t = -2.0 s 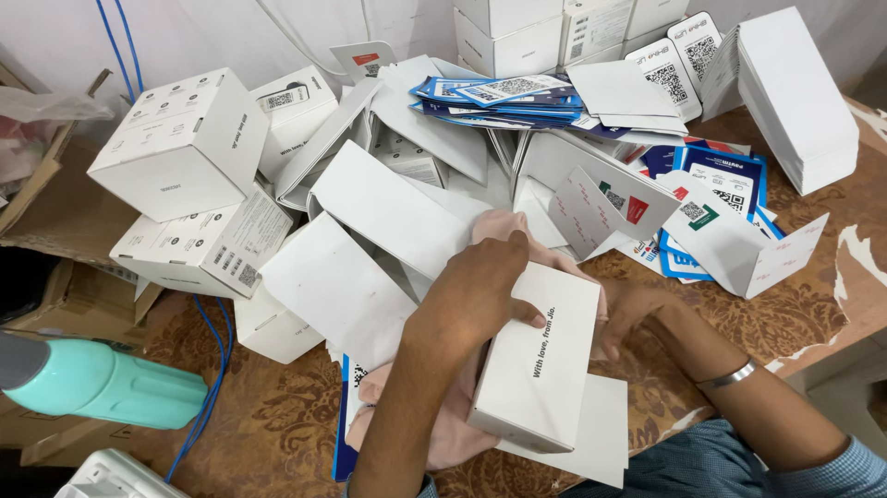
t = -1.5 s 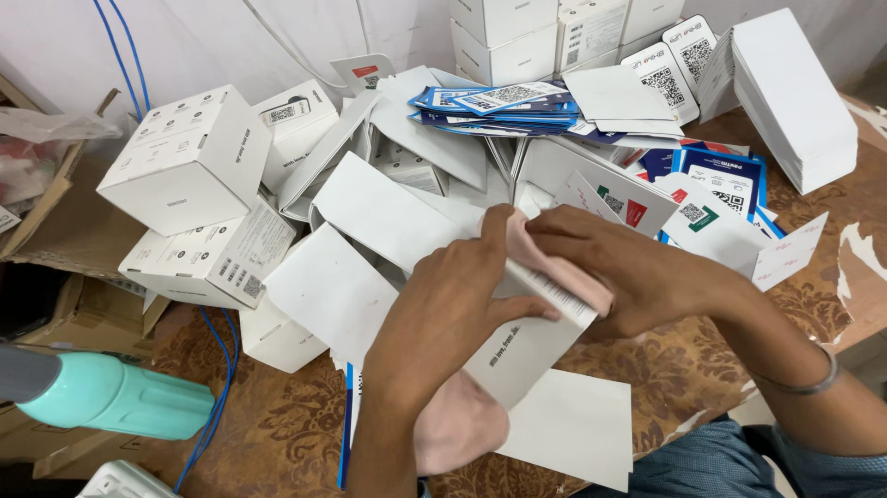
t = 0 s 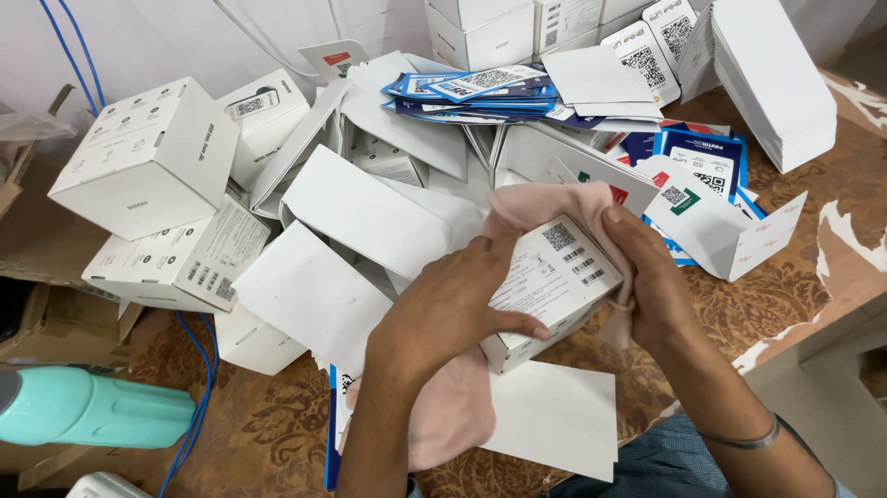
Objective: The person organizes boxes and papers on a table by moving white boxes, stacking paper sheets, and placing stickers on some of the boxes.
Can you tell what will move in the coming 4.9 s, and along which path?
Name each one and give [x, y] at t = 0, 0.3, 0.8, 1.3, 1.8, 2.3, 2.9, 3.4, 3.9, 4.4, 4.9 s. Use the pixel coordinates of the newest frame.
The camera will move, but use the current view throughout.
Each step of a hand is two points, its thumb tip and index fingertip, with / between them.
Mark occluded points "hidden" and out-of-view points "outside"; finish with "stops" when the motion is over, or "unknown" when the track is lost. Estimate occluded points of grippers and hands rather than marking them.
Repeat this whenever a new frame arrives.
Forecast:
white product box: [547, 290] [531, 301] [518, 288] [539, 293] [546, 288] [528, 181] [556, 106] outside outside outside outside
pink cloth: [455, 387] [454, 389] [453, 393] [448, 391] [444, 392] [482, 268] stops
left hand: [546, 353]/[503, 244] [528, 374]/[502, 244] [512, 342]/[468, 243] [510, 355]/[479, 255] [540, 317]/[499, 227] [444, 178]/[421, 144] [445, 149]/[464, 138] [479, 168]/[466, 156] [473, 170]/[463, 160] [474, 173]/[462, 162] [503, 195]/[483, 183]
right hand: [610, 223]/[580, 228] [561, 318]/[572, 266] [558, 259]/[547, 224] [540, 209]/[528, 223] [570, 240]/[560, 228] [531, 316]/[666, 154] [609, 165]/[612, 64] outside [547, 10]/outside [546, 12]/outside [540, 40]/outside

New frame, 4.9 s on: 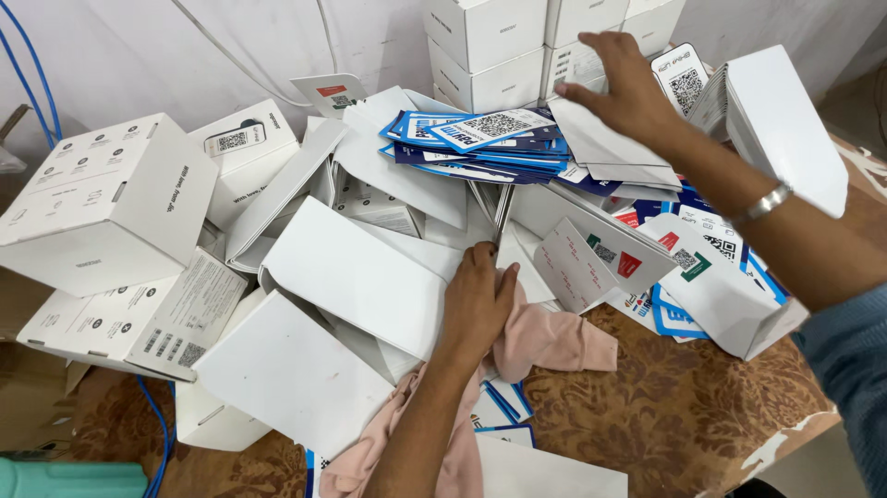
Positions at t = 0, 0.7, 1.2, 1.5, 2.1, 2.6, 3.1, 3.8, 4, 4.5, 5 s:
pink cloth: [492, 357] [450, 476] outside outside outside outside outside outside stops
plain white card sheets: [547, 473] [547, 473] [547, 473] [547, 473] [509, 479] [542, 386] [537, 377] [531, 381] [554, 346] [580, 335] [558, 346]
left hand: [515, 266]/[492, 250] [511, 352]/[490, 326] [488, 394]/[463, 344] [535, 436]/[523, 334] [192, 393]/[154, 325] outside [214, 414]/[177, 339] [485, 411]/[415, 278] [578, 472]/[511, 282] outside/[669, 310] outside/[648, 342]
right hand: [561, 94]/[585, 35] [537, 424]/[536, 342] [536, 425]/[517, 371] [559, 390]/[549, 352] outside/[439, 473] [529, 490]/[505, 407] [548, 468]/[531, 358] [593, 484]/[588, 350] [600, 494]/[600, 354] [591, 488]/[582, 361] outside/[578, 351]

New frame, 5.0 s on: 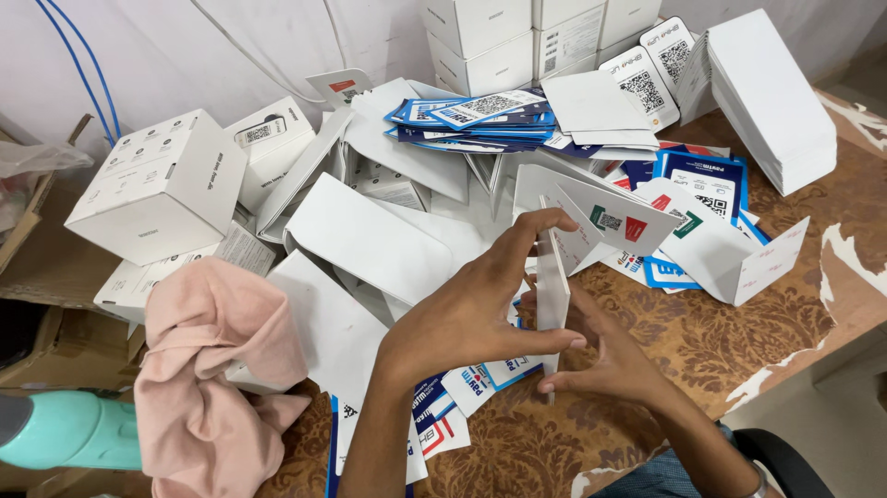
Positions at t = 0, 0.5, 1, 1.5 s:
plain white card sheets: [552, 297] [531, 294] [540, 286] [523, 264]
left hand: [582, 349]/[568, 225] [555, 348]/[534, 217] [568, 346]/[549, 221] [553, 320]/[518, 177]
right hand: [545, 392]/[549, 276] [540, 390]/[540, 282] [575, 347]/[588, 252] [705, 290]/[812, 209]

